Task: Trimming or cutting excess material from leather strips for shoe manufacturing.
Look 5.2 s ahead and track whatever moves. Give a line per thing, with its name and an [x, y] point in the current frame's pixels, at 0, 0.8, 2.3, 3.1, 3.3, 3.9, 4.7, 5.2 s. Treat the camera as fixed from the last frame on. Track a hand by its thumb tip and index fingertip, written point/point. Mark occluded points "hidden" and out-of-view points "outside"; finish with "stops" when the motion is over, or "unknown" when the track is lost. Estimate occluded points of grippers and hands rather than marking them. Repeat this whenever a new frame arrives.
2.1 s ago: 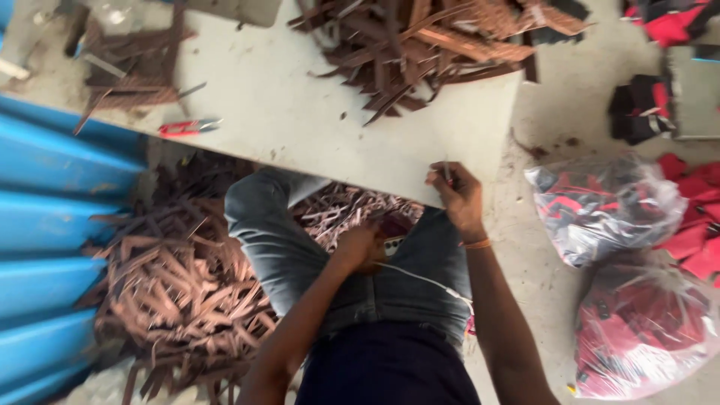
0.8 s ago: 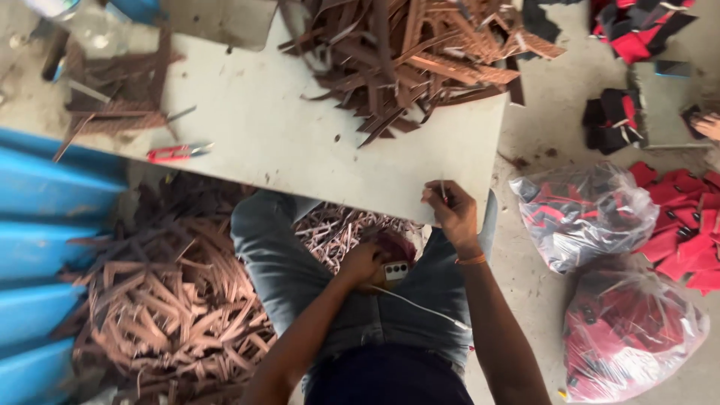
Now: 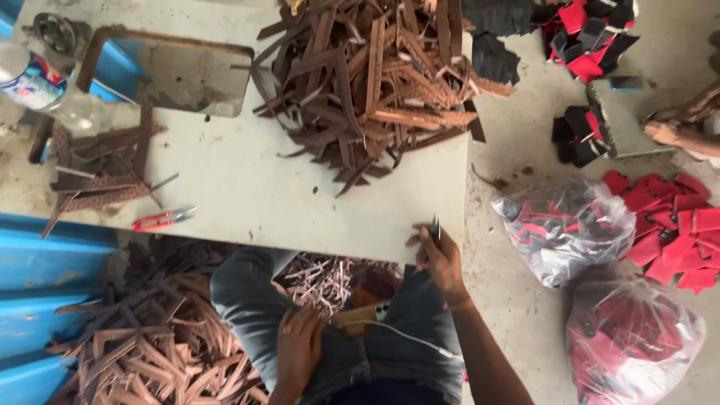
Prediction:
small metal thread snips: [435, 232] hidden hidden [454, 291] [452, 292] [451, 295] [393, 230] [433, 227]
brown V-shaped leather strap: [374, 90] [374, 90] [374, 90] [393, 91] [403, 94] [401, 202] [383, 201] [414, 206]

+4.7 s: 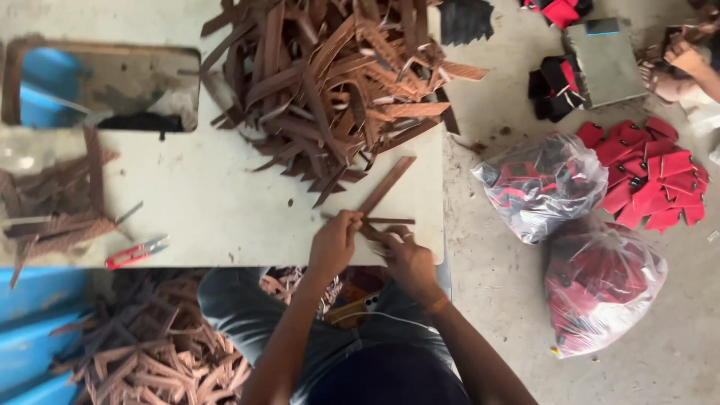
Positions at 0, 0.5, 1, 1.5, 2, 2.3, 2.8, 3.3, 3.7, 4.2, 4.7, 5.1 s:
small metal thread snips: [382, 242] [424, 236] [431, 221] [410, 228] [404, 223] [402, 220] [404, 223] [400, 220] stops
brown V-shaped leather strap: [369, 211] [403, 215] [395, 214] [398, 211] [397, 208] stops
left hand: [354, 222]/[353, 219] [394, 220]/[393, 213] [370, 215]/[366, 206] [400, 225]/[395, 216] [389, 220]/[391, 212] [390, 221]/[391, 213] [383, 213]/[384, 213] [388, 225]/[387, 220] [385, 215]/[386, 214] [380, 212]/[382, 215] [382, 218]/[382, 216] [376, 216]/[378, 215]
right hand: [384, 251]/[381, 231] [423, 244]/[423, 230] [436, 224]/[431, 211] [420, 231]/[414, 219] [406, 225]/[409, 214] [402, 222]/[404, 215] [405, 224]/[405, 217] [401, 220]/[400, 215] [404, 224]/[405, 215] [402, 222]/[406, 215] stops

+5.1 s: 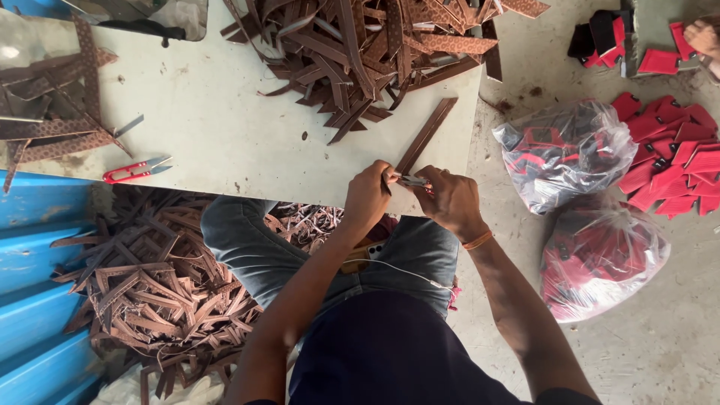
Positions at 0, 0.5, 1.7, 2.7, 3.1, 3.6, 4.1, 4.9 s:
small metal thread snips: [414, 181] [413, 179] [403, 177] [411, 215] [426, 207] [429, 195] [441, 188] [450, 196]
brown V-shaped leather strap: [405, 168] [404, 167] [397, 165] [383, 203] [217, 245] hidden hidden hidden
brown V-shaped leather strap with curled end: hidden hidden hidden hidden hidden [325, 36] [345, 46] [407, 179]
left hand: [389, 174]/[390, 173] [385, 171]/[385, 173] [376, 170]/[376, 174] [360, 215]/[358, 210] [224, 253]/[237, 249] [323, 68]/[320, 53] [356, 67]/[346, 63] [383, 184]/[380, 168]
right hand: [414, 187]/[421, 179] [413, 185]/[421, 181] [400, 181]/[410, 176] [399, 209]/[407, 203] [410, 208]/[410, 205] [417, 193]/[413, 193] [425, 186]/[419, 188] [436, 193]/[440, 186]

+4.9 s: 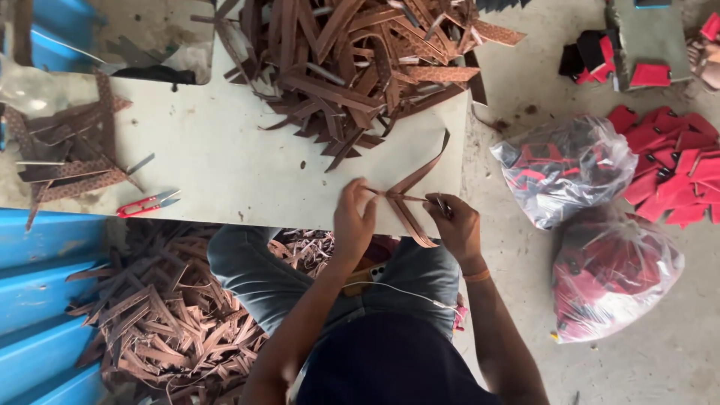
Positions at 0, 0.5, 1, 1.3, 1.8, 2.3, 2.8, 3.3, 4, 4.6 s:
small metal thread snips: [442, 206] [427, 203] [411, 211] [426, 210] [452, 207] [417, 211] [440, 190] [414, 198] stops
brown V-shaped leather strap with curled end: [399, 194] [390, 194] [398, 188] [391, 191] [400, 191] [392, 188] [399, 182] stops
left hand: [378, 199]/[373, 185] [381, 205]/[373, 189] [394, 201]/[395, 184] [391, 199]/[389, 191] [387, 195]/[387, 193] [385, 197]/[384, 187] [400, 196]/[393, 182] [392, 195]/[391, 185] [393, 186]/[391, 185] [393, 186]/[390, 186]
right hand: [428, 204]/[432, 197] [417, 204]/[418, 202] [402, 212]/[409, 202] [576, 261]/[569, 255] [449, 218]/[446, 203] [415, 219]/[408, 205] [438, 191]/[432, 181] [403, 204]/[402, 194] [407, 197]/[410, 190] [404, 198]/[408, 190]

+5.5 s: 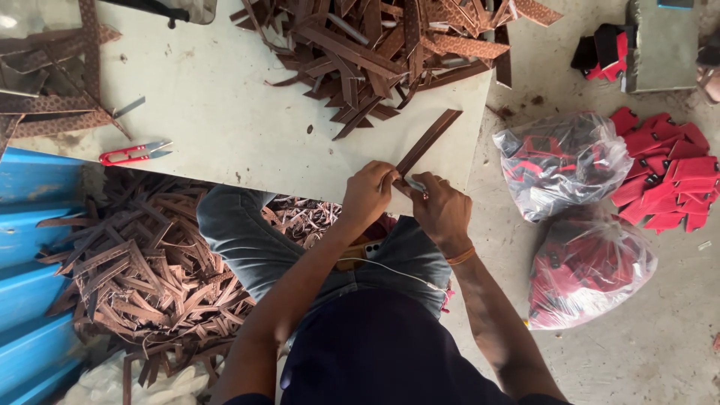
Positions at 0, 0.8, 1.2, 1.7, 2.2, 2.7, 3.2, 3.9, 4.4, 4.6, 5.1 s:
small metal thread snips: [416, 186] [412, 180] [417, 184] [411, 183] [408, 186] [409, 180] [407, 181] [403, 181] [400, 178] [399, 176] [397, 183]
left hand: [393, 173]/[395, 171] [395, 185]/[397, 177] [392, 176]/[394, 172] [392, 176]/[393, 173] [386, 172]/[390, 171] [385, 170]/[388, 170] [385, 174]/[384, 171] [376, 164]/[377, 169] [372, 162]/[376, 170] [369, 161]/[374, 169] [362, 160]/[370, 170]
right hand: [412, 185]/[418, 178] [407, 183]/[412, 177] [416, 187]/[423, 178] [402, 187]/[419, 184] [404, 188]/[412, 179] [403, 181]/[417, 178] [401, 186]/[417, 177] [403, 185]/[412, 176] [396, 184]/[407, 171] stops

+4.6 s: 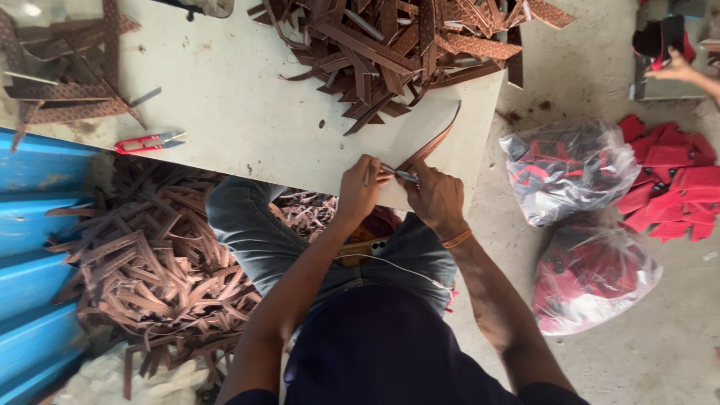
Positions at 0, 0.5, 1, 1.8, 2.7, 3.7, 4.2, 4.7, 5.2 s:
small metal thread snips: [406, 175] [403, 182] [422, 184] [490, 167] outside [553, 78] [621, 3] outside hidden
brown V-shaped leather strap with curled end: [406, 165] [402, 168] [412, 164] [188, 218] hidden hidden hidden hidden hidden
thin brown leather offcut: [370, 172] [363, 172] [331, 181] hidden hidden hidden hidden hidden hidden
bunch of brown leather straps: hidden hidden hidden hidden outside [414, 47] stops
left hand: [376, 160]/[380, 169] [369, 159]/[377, 169] [323, 176]/[337, 177] [216, 220]/[218, 217] [314, 224]/[319, 219] [379, 173]/[373, 158] [401, 170]/[390, 152] [399, 169]/[390, 153] [399, 162]/[390, 149]
right hand: [400, 179]/[409, 168] [401, 184]/[411, 172] [409, 192]/[426, 178] [498, 176]/[478, 160] outside [537, 71]/[539, 58] outside outside [477, 48]/[475, 4]

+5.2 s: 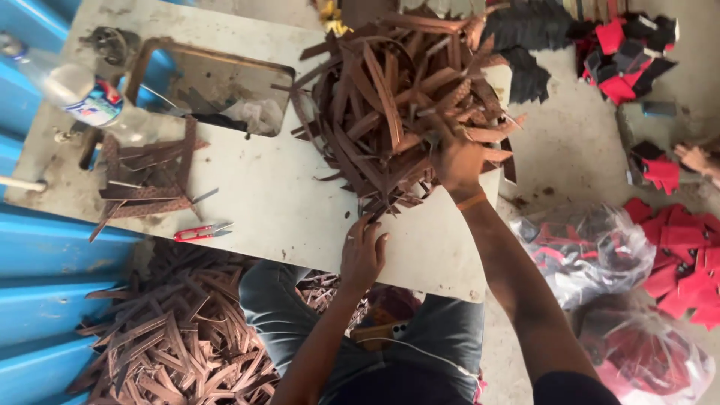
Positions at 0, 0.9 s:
small bunch of brown leather straps: [422, 107] [399, 142]
left hand: [385, 234]/[376, 224] [387, 231]/[377, 209]
right hand: [437, 143]/[429, 113] [437, 151]/[434, 137]

